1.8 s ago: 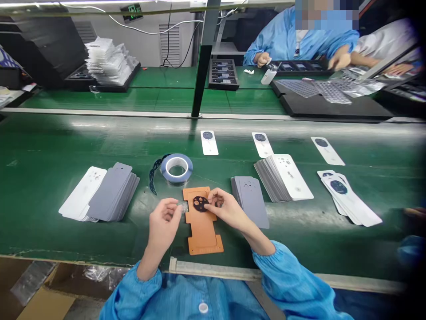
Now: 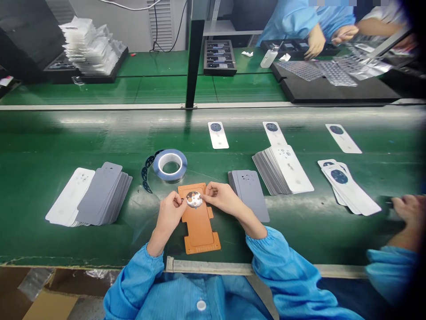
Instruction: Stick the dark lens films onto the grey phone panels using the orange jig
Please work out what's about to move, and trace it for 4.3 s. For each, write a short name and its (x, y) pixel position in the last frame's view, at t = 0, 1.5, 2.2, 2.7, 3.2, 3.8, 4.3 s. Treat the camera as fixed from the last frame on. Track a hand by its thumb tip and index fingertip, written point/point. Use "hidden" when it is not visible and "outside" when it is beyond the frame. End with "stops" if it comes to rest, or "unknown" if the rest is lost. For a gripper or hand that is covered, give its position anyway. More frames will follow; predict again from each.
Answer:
grey and white phone panel: (253, 196) (245, 201) (196, 222) (197, 221) (185, 226) (202, 185) (193, 137)
dark round lens film: (194, 199) (194, 201) hidden hidden hidden (200, 166) (190, 128)
left hand: (186, 200)/(179, 205) (183, 193)/(178, 202) (191, 219)/(182, 193) (189, 220)/(193, 202) (181, 213)/(183, 212) (175, 208)/(176, 204) (151, 204)/(143, 193)
right hand: (201, 196)/(208, 198) (250, 173)/(249, 166) (197, 202)/(193, 190) (202, 208)/(192, 196) (200, 235)/(193, 216) (212, 183)/(211, 175) (198, 134)/(201, 131)

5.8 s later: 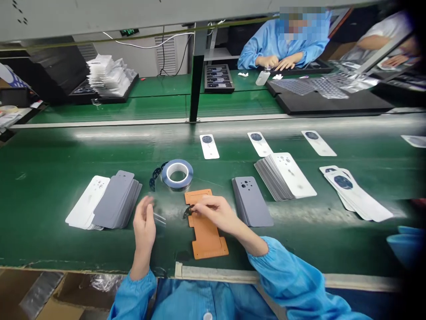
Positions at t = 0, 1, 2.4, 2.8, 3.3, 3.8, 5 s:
dark round lens film: (190, 211) (199, 204) stops
left hand: (152, 204)/(150, 198) (192, 204)/(186, 209) (192, 206)/(186, 209) (193, 206)/(187, 209) (194, 204)/(186, 208) (194, 204)/(186, 207) (149, 239)/(145, 236)
right hand: (193, 206)/(191, 212) (205, 205)/(208, 201) (208, 201)/(212, 201) (208, 202)/(213, 201) (210, 204)/(214, 203) (210, 210)/(213, 207) (244, 188)/(247, 177)

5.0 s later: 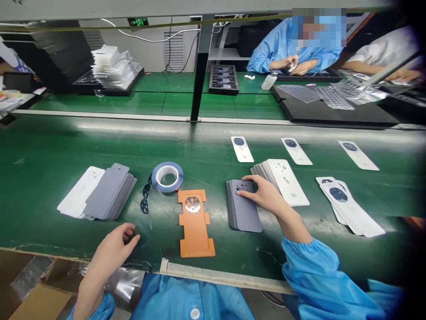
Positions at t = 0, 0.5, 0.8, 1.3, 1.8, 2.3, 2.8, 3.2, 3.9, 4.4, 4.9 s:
grey and white phone panel: (246, 205) (218, 199) (192, 214) (194, 222) (195, 223) (176, 224) (192, 183) (196, 147) (202, 147) stops
dark round lens film: (192, 204) (192, 204) hidden hidden hidden (176, 205) (191, 169) (195, 139) (202, 140) stops
dark round lens film: hidden hidden hidden hidden hidden hidden hidden hidden (148, 212) (151, 215) (158, 215)
left hand: (138, 232)/(135, 229) (174, 218)/(173, 207) (192, 249)/(179, 211) (187, 252)/(194, 234) (188, 252)/(196, 236) (176, 218)/(171, 202) (162, 206)/(157, 194) (147, 203)/(146, 192) (146, 204)/(152, 202) (150, 204)/(149, 215) (140, 202)/(141, 208)
right hand: (237, 190)/(242, 180) (223, 178)/(223, 172) (191, 194)/(190, 191) (194, 204)/(190, 196) (201, 217)/(191, 204) (195, 238)/(189, 220) (201, 184)/(200, 175) (202, 148)/(202, 145) (167, 187)/(174, 191) (155, 214)/(150, 206) (167, 215)/(166, 215)

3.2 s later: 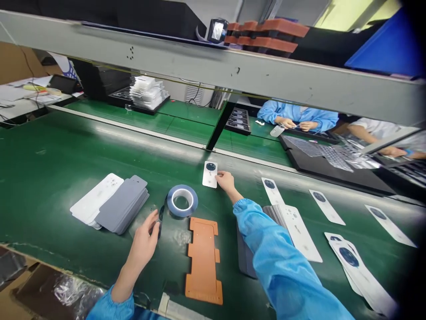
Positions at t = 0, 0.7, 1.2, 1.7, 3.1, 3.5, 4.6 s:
grey and white phone panel: (210, 174) (259, 197) stops
dark round lens film: (211, 166) (257, 191) stops
dark round lens film: hidden (159, 232) (164, 237) (174, 240) (206, 233) stops
left hand: (158, 221)/(157, 209) (160, 223)/(162, 222) (165, 224)/(160, 236) (154, 220)/(152, 226) (196, 231)/(190, 232) stops
right hand: (216, 177)/(216, 173) (182, 210)/(187, 215) (167, 236)/(163, 227) (183, 241)/(181, 241) (209, 236)/(217, 240) (208, 236)/(216, 241) (217, 239)/(217, 240)

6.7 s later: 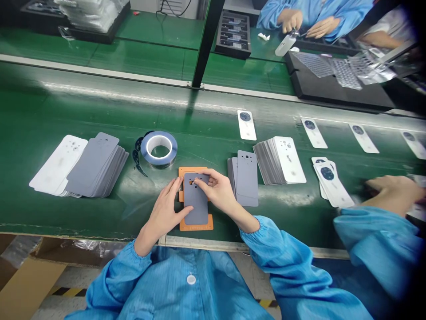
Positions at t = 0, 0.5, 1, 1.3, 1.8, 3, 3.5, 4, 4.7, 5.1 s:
grey and white phone panel: (196, 199) (196, 199) (197, 199) (183, 203) (197, 125) (242, 117) stops
dark round lens film: hidden hidden hidden (183, 183) (197, 109) (233, 94) stops
dark round lens film: hidden hidden hidden hidden hidden (154, 194) (190, 184) (194, 182) stops
left hand: (191, 207)/(182, 177) (187, 206)/(195, 183) (189, 199)/(191, 184) (182, 194)/(175, 177) (151, 181)/(136, 167) (153, 197)/(156, 189) (140, 189)/(124, 176) (184, 180)/(181, 181) stops
right hand: (196, 180)/(195, 174) (201, 192)/(191, 180) (199, 207)/(194, 194) (197, 215)/(192, 197) (203, 133)/(207, 125) (155, 185)/(153, 184) (194, 184)/(199, 187) (198, 182)/(205, 179) stops

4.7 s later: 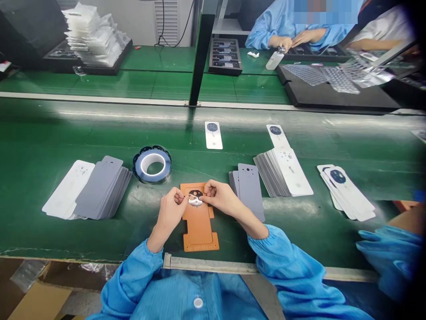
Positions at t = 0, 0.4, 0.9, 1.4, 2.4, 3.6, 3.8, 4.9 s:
grey and white phone panel: (251, 190) (251, 190) (251, 190) (251, 190) (251, 193) (199, 216) (198, 217) (190, 219)
left hand: (187, 197)/(183, 201) (188, 197)/(183, 201) (187, 198)/(181, 203) (187, 199)/(181, 204) (186, 198)/(182, 205) (193, 220)/(182, 191) (192, 221)/(184, 192) (184, 210)/(181, 196)
right hand: (200, 197)/(207, 195) (200, 197)/(209, 196) (204, 196)/(213, 195) (205, 196)/(212, 196) (248, 179)/(249, 165) (203, 201)/(199, 190) (202, 203)/(196, 190) (203, 227)/(197, 213)

